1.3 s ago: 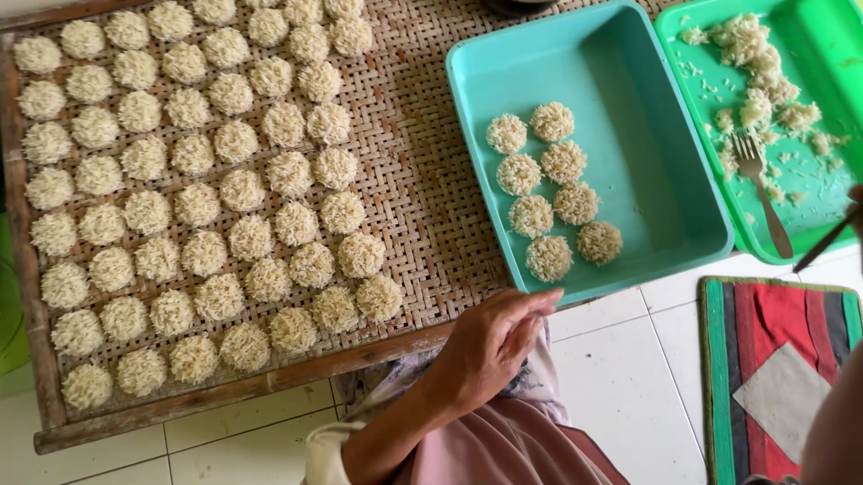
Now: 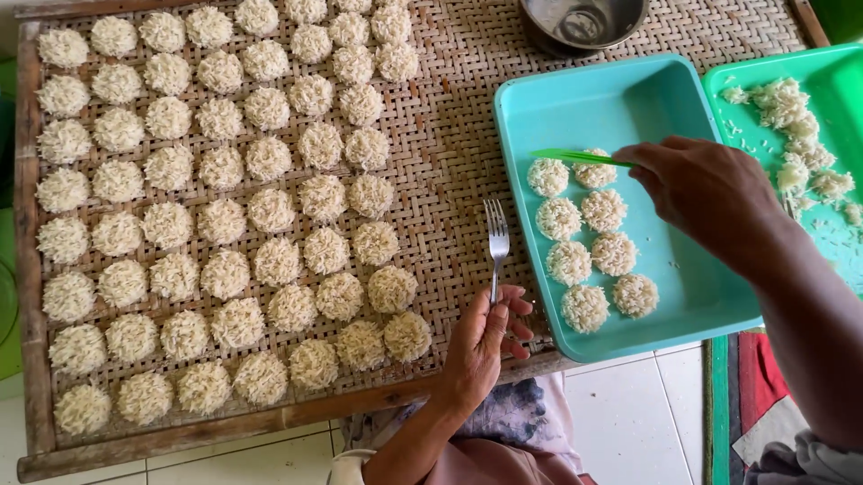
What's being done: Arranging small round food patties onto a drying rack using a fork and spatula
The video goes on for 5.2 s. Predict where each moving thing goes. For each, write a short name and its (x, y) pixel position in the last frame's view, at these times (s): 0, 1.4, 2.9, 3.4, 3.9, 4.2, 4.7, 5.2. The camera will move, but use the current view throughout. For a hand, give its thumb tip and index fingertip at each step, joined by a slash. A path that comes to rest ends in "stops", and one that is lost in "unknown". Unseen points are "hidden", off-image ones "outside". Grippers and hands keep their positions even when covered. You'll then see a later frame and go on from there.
metal fork: (498, 248) (526, 208) (480, 221) (478, 223) (476, 224) (477, 223) (478, 225) (442, 199)
green plastic spatula: (583, 158) (574, 183) (558, 140) (545, 136) (593, 126) (592, 124) (600, 111) (553, 131)
round rice patty: (547, 176) (547, 176) (547, 176) (547, 176) (547, 176) (547, 176) (547, 176) (521, 137)
left hand: (507, 309)/(521, 293) (524, 263)/(537, 248) (486, 282)/(497, 262) (485, 286)/(494, 264) (483, 287)/(493, 264) (483, 286)/(491, 263) (476, 286)/(485, 261) (444, 265)/(454, 236)
right hand: (639, 175)/(621, 157) (654, 188)/(609, 171) (626, 144)/(604, 124) (616, 129)/(585, 118) (647, 132)/(635, 119) (647, 135)/(638, 114) (665, 101)/(648, 94) (589, 122)/(574, 114)

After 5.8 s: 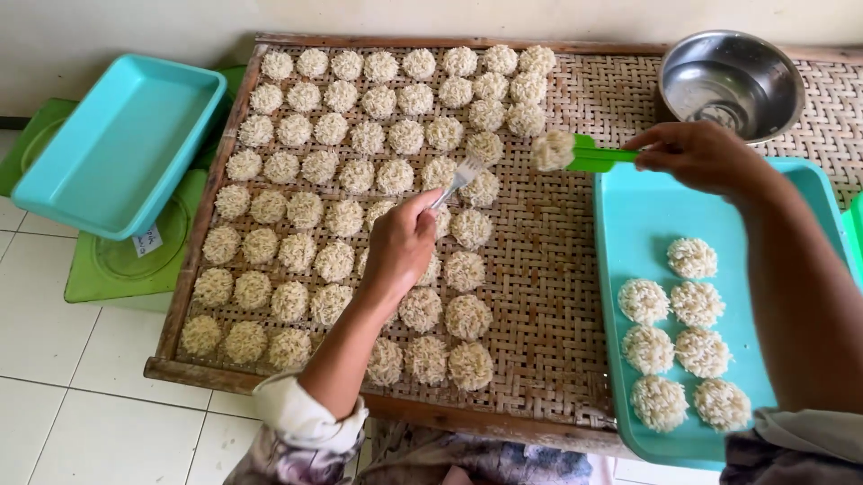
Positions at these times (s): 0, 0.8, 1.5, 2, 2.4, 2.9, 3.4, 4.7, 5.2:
metal fork: (457, 182) (522, 167) (486, 184) (493, 172) (487, 174) (494, 170) (494, 167) (619, 260) (617, 256)
green plastic spatula: (595, 156) (579, 145) (570, 133) (537, 143) (579, 161) (553, 157) (595, 151) (780, 282) (766, 276)
round rice patty: (552, 151) (527, 155) stops
left hand: (434, 213)/(440, 189) (502, 184)/(516, 168) (466, 208)/(478, 187) (474, 195)/(486, 181) (469, 195)/(478, 177) (471, 191)/(479, 176) (471, 191)/(478, 173) (582, 280)/(582, 267) (585, 274)/(587, 263)
right hand: (644, 161)/(630, 148) (618, 138)/(621, 130) (617, 133)/(612, 124) (586, 132)/(575, 130) (630, 143)/(620, 137) (606, 153)/(593, 152) (654, 151)/(645, 139) (851, 307)/(849, 296) (835, 296)/(832, 285)

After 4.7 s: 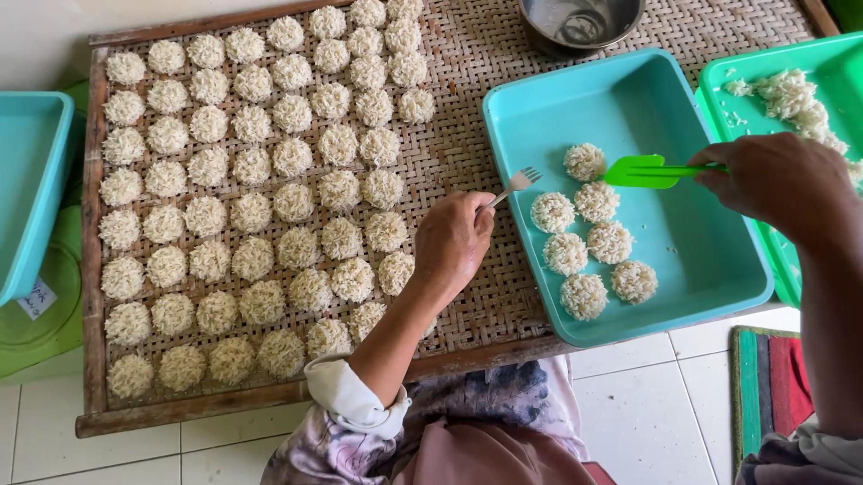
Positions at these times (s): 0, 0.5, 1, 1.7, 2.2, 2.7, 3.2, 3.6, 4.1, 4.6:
metal fork: (514, 186) (513, 183) (531, 179) (517, 154) (526, 154) (528, 149) (543, 148) (543, 142) (542, 127) (531, 127)
green plastic spatula: (654, 171) (643, 169) (625, 167) (610, 140) (657, 151) (644, 101) (601, 113) (599, 113) (647, 104) (623, 106)
round rice patty: (584, 162) (584, 162) (574, 157) (568, 129) (583, 129) stops
left hand: (486, 214)/(484, 202) (489, 208)/(490, 198) (511, 196)/(509, 193) (498, 174)/(497, 167) (506, 172)/(505, 167) (507, 169)/(506, 167) (524, 161)/(523, 165) (521, 158)/(520, 162) (526, 144)/(522, 145) (514, 149)/(509, 141)
right hand: (709, 176)/(708, 169) (696, 170)/(694, 162) (674, 174)/(666, 161) (657, 148)/(645, 130) (712, 150)/(703, 146) (701, 128)/(690, 109) (655, 122)/(641, 104) (659, 120)/(638, 95) (704, 114)/(686, 99) (690, 108)/(662, 93)

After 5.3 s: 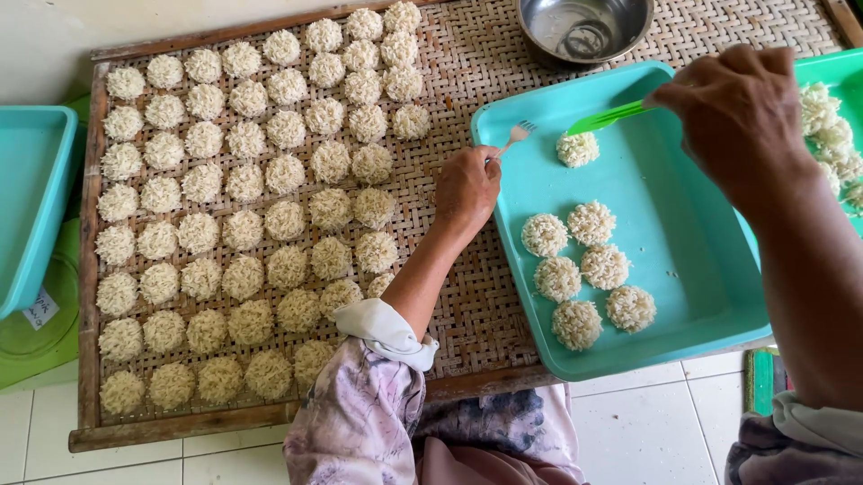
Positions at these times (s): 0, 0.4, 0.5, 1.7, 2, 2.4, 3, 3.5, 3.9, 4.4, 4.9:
metal fork: (512, 137) (522, 145) (524, 145) (487, 107) (350, 121) (387, 165) (402, 182) (387, 210) (388, 199) stops
green plastic spatula: (607, 117) (598, 129) (595, 137) (587, 140) (481, 152) (446, 156) (468, 139) (444, 140) (431, 152) (438, 157) (412, 150)
round rice patty: (577, 148) (577, 148) (577, 148) (547, 127) (437, 150) (410, 165) (418, 165) stops
left hand: (495, 163)/(493, 154) (503, 166)/(501, 159) (504, 167)/(502, 159) (465, 141)/(467, 129) (340, 162)/(337, 144) (368, 197)/(369, 179) (383, 201)/(390, 188) (375, 231)/(379, 220) (374, 229)/(376, 214) stops
right hand: (684, 93)/(655, 97) (658, 118)/(634, 118) (666, 117)/(637, 117) (639, 146)/(625, 134) (529, 155)/(515, 136) (478, 147)/(473, 139) (506, 127)/(501, 120) (486, 121)/(476, 119) (478, 136)/(465, 136) (485, 147)/(470, 142) (460, 128)/(447, 128)

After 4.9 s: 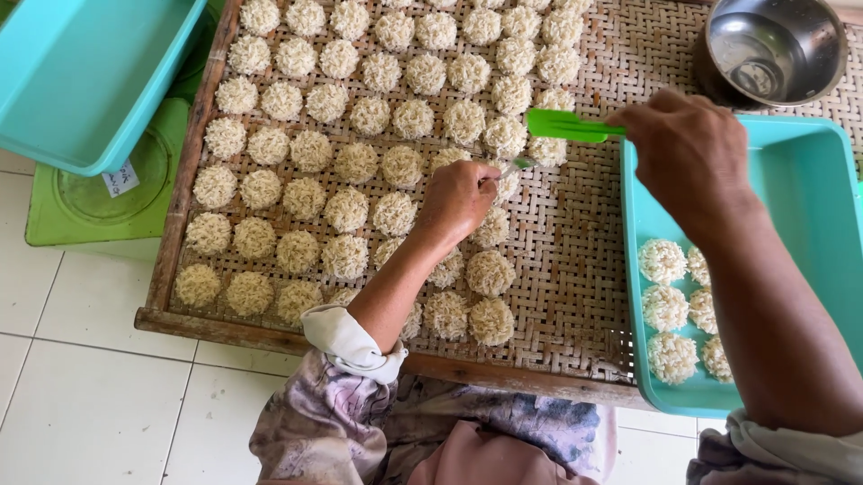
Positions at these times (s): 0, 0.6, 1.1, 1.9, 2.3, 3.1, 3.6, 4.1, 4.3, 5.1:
metal fork: (514, 166) (515, 165) (520, 165) (666, 197) (668, 203) (652, 206) (649, 176) (641, 140) (650, 147) (645, 153)
green plastic spatula: (573, 127) (597, 154) (657, 134) (780, 284) (755, 278) (776, 239) (748, 210) (711, 190) (705, 168) (821, 178)
round rice patty: (662, 260) (662, 260) (662, 260) (662, 260) (662, 260) (662, 260) (678, 169) (703, 162) stops
left hand: (490, 188)/(495, 175) (492, 184)/(497, 174) (494, 195)/(500, 176) (620, 219)/(613, 219) (629, 224)/(623, 223) (619, 228)/(615, 221) (612, 204)/(609, 196) (606, 176)/(603, 166) (613, 179)/(609, 171) (609, 180)/(609, 171)
right hand: (640, 119)/(620, 116) (666, 149)/(645, 139) (745, 161)/(720, 133) (858, 317)/(847, 288) (839, 302)/(811, 274) (849, 269)/(832, 243) (815, 238)/(810, 219) (773, 214)/(760, 205) (758, 210)/(738, 182) outside/(845, 203)

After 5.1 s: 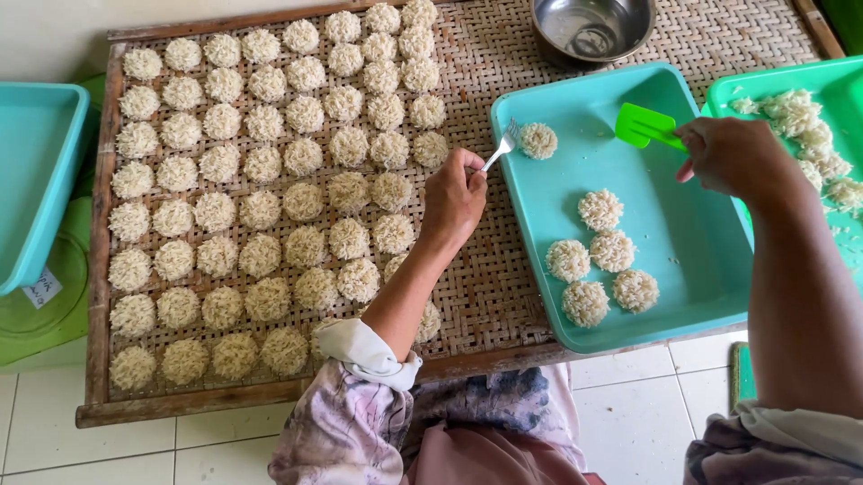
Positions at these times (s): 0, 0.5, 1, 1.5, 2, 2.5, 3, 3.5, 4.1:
green plastic spatula: (651, 129) (570, 133) (538, 131) (665, 143) (584, 133) (562, 124) (540, 129) (545, 124) (594, 117)
right hand: (691, 136)/(679, 145) (624, 139)/(612, 134) (586, 120)/(562, 119) (714, 154)/(711, 144) (648, 138)/(627, 126) (627, 127)/(600, 115) (598, 116)/(577, 107) (596, 107)/(567, 99) (668, 104)/(639, 93)

